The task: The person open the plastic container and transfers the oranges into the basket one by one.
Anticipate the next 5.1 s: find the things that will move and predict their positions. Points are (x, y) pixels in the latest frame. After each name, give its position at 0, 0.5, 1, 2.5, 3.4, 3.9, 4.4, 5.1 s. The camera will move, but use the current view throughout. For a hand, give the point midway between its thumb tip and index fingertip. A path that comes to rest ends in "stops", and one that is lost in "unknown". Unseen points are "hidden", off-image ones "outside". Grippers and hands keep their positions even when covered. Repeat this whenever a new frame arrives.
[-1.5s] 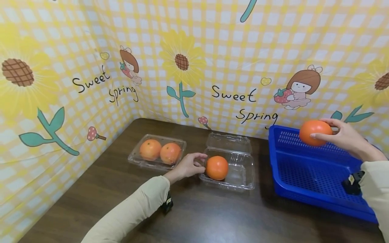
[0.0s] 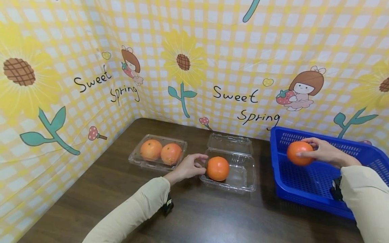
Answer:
orange: (300, 153) (287, 154) stops
right hand: (291, 147) (292, 142) (288, 137) (254, 141) (230, 147) (220, 151) (216, 152) (210, 158)

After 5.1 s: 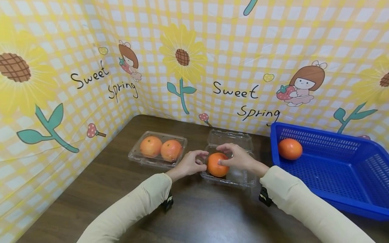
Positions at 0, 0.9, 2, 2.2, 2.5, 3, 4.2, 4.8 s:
orange: (218, 165) (218, 164) (218, 166) (218, 166) (218, 166) (219, 167) (221, 166) (225, 159)

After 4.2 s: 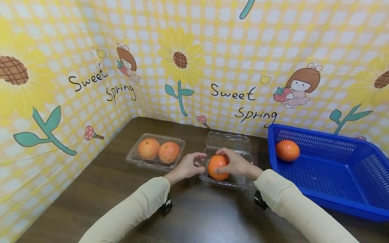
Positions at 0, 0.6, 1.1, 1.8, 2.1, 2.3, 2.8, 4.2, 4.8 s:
orange: (219, 167) (223, 161) (231, 151) (255, 137) hidden hidden hidden (318, 135) (310, 141)
right hand: (209, 162) (213, 154) (221, 145) (243, 127) (255, 120) (262, 120) (277, 118) (305, 126) (298, 133)

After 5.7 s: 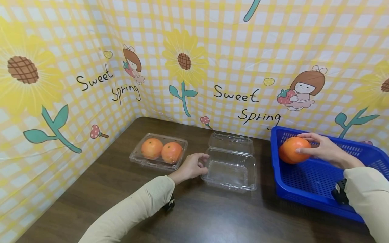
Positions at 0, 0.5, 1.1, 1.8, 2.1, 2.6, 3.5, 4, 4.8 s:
orange: (296, 151) (296, 151) (325, 183) stops
left hand: (201, 163) (201, 163) (201, 163) (201, 162) (201, 162) (202, 162) (202, 161) (201, 159) (200, 145)
right hand: (289, 142) (287, 144) (291, 141) (288, 136) (282, 137) (280, 138) (293, 135) (290, 136) (284, 138)

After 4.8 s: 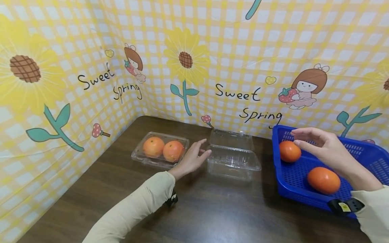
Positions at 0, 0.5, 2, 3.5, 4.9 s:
left hand: (202, 144) (198, 136) (157, 135) (136, 151) (138, 152)
right hand: (285, 137) (280, 136) (211, 141) (169, 160) (168, 160)

